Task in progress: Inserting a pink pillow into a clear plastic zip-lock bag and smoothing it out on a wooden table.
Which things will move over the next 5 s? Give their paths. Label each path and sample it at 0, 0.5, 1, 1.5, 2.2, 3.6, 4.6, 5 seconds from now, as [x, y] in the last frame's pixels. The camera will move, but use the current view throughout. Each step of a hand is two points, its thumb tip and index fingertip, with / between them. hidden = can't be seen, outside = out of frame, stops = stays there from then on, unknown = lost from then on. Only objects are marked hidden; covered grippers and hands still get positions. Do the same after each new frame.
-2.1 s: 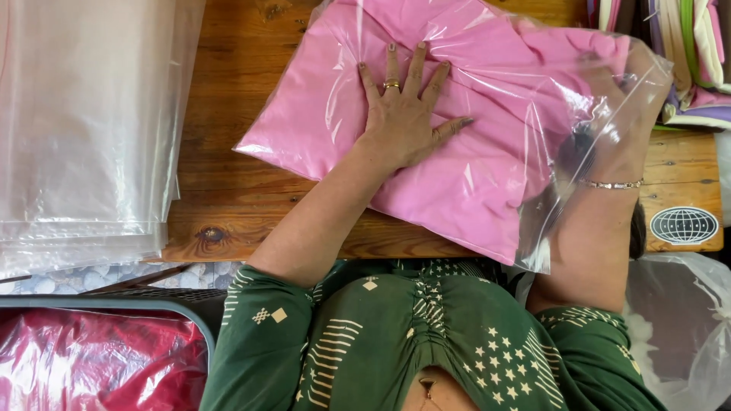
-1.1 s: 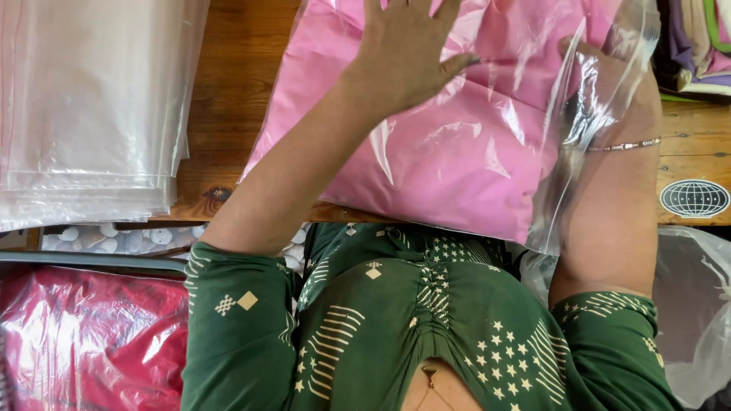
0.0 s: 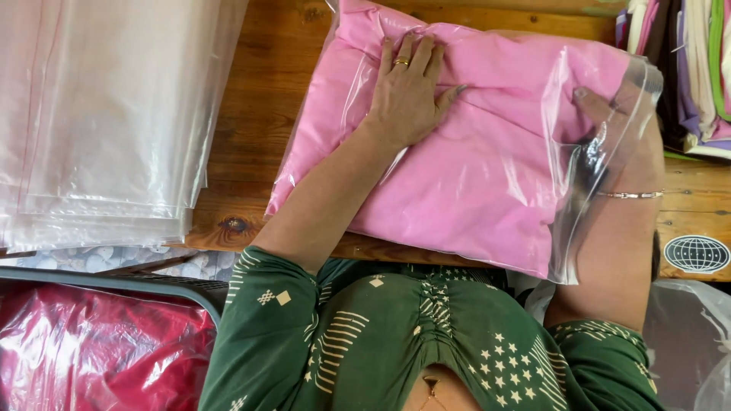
pink pillow: [451, 139] [452, 140] [450, 145] [453, 145] [463, 141] [479, 152] [463, 131] [468, 138]
clear plastic zip-lock bag: [466, 142] [467, 142] [466, 147] [468, 148] [481, 144] [492, 154] [485, 133] [484, 141]
left hand: [463, 86]/[440, 43] [467, 67]/[454, 26] [444, 82]/[422, 32] [457, 82]/[431, 36] [448, 76]/[426, 31] [444, 91]/[417, 60] [432, 61]/[398, 25] [434, 90]/[398, 54]
right hand: [587, 90]/[579, 94] [559, 135]/[580, 87] [602, 92]/[579, 87] [571, 94]/[568, 74] [591, 87]/[611, 76] [584, 91]/[609, 81] [564, 120]/[582, 94] [581, 114]/[585, 103]

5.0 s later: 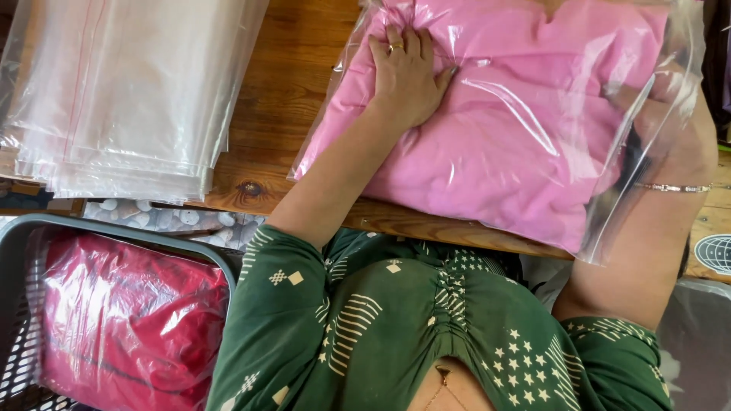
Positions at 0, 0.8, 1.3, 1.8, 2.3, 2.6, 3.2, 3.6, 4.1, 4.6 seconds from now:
pink pillow: [485, 114] [504, 121] [468, 133] [468, 132] [474, 133] [482, 132] [467, 139] [441, 144] [453, 131] [458, 125]
clear plastic zip-lock bag: [503, 118] [521, 125] [487, 134] [490, 134] [493, 135] [500, 135] [484, 142] [463, 147] [472, 134] [477, 130]
left hand: [454, 63]/[420, 25] [464, 57]/[430, 21] [501, 67]/[485, 7] [498, 64]/[489, 7] [500, 83]/[497, 22] [501, 90]/[494, 27] [497, 101]/[483, 29] [518, 134]/[525, 58] [496, 116]/[491, 44] [497, 93]/[490, 26]
right hand: [608, 89]/[613, 78] [647, 95]/[658, 96] unknown

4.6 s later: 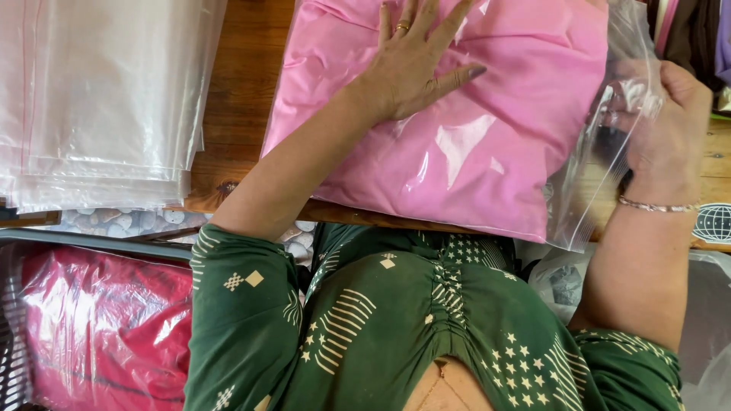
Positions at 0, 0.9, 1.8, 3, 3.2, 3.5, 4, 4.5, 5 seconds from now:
pink pillow: [440, 103] [441, 83] [423, 104] [419, 96] [418, 101] [422, 98] [420, 102] [417, 99] [434, 91]
clear plastic zip-lock bag: [460, 106] [459, 85] [436, 105] [434, 97] [433, 102] [437, 99] [435, 103] [427, 100] [444, 93]
left hand: [478, 66]/outside [460, 108]/[455, 42] [455, 17]/outside [459, 25]/outside [457, 19]/outside [462, 31]/outside [461, 31]/outside [439, 12]/outside [432, 3]/outside
right hand: [628, 66]/[622, 69] [463, 159]/[484, 98] [474, 13]/outside [469, 19]/outside [468, 12]/outside [473, 23]/outside [472, 23]/outside [529, 34]/outside [583, 13]/outside

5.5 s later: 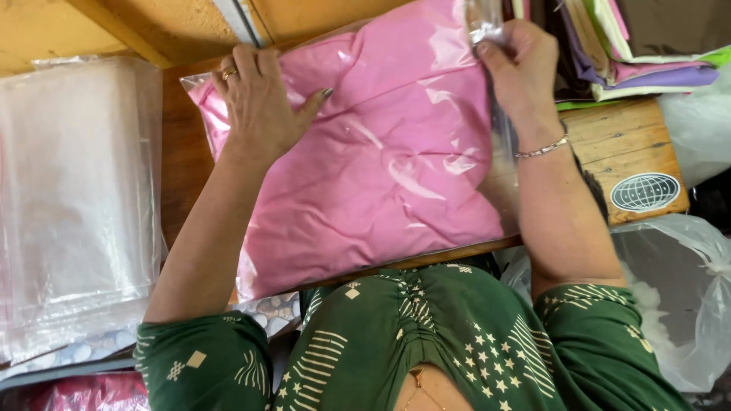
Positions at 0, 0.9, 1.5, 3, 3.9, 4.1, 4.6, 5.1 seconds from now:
pink pillow: [356, 148] [361, 151] [369, 136] [373, 143] [367, 154] [334, 161] [337, 165] [334, 169]
clear plastic zip-lock bag: [370, 146] [377, 149] [384, 133] [387, 140] [380, 152] [347, 159] [349, 162] [346, 166]
left hand: [328, 88]/[271, 53] [357, 138]/[338, 88] [381, 205]/[366, 145] [357, 96]/[326, 57] [351, 111]/[320, 65] [321, 117]/[287, 71] [384, 133]/[360, 85] [439, 127]/[426, 70]
right hand: [479, 46]/[484, 41] [403, 140]/[420, 78] [397, 199]/[413, 139] [369, 85]/[392, 40] [413, 96]/[431, 50] [475, 88]/[495, 59] [457, 94]/[463, 93] [462, 99]/[462, 100]

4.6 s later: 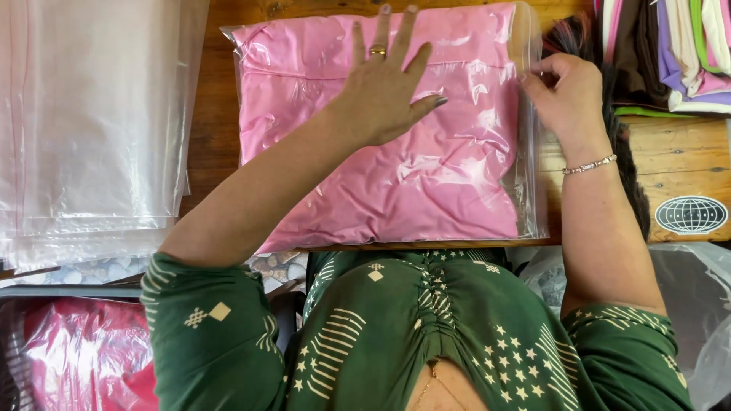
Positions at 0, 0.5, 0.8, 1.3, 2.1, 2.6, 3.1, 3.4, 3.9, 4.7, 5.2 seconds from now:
left hand: [448, 98]/[429, 41] [506, 102]/[500, 38] [503, 105]/[501, 42] [503, 109]/[501, 42] [508, 117]/[506, 38] [509, 118]/[493, 27] [508, 112]/[495, 34] [509, 116]/[500, 36] [508, 110]/[499, 34] [506, 119]/[501, 52] [508, 116]/[500, 50]
right hand: [524, 73]/[530, 73] [529, 78]/[529, 79] [526, 78]/[541, 81] [532, 64]/[522, 65] [525, 31]/[522, 35] outside [498, 44]/[493, 32] [516, 83]/[512, 76] [498, 96]/[494, 88] [517, 144]/[527, 155] [519, 215]/[519, 199]

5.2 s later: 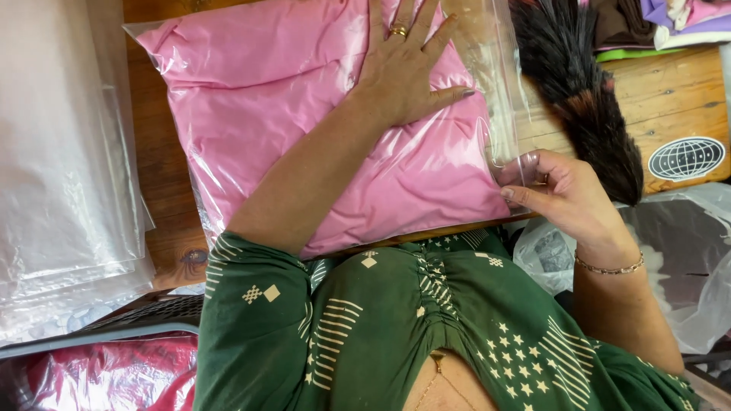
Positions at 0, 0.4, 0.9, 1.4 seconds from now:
right hand: [501, 197]/[499, 179] [491, 196]/[497, 192] [518, 188]/[516, 183] [530, 199]/[532, 205]

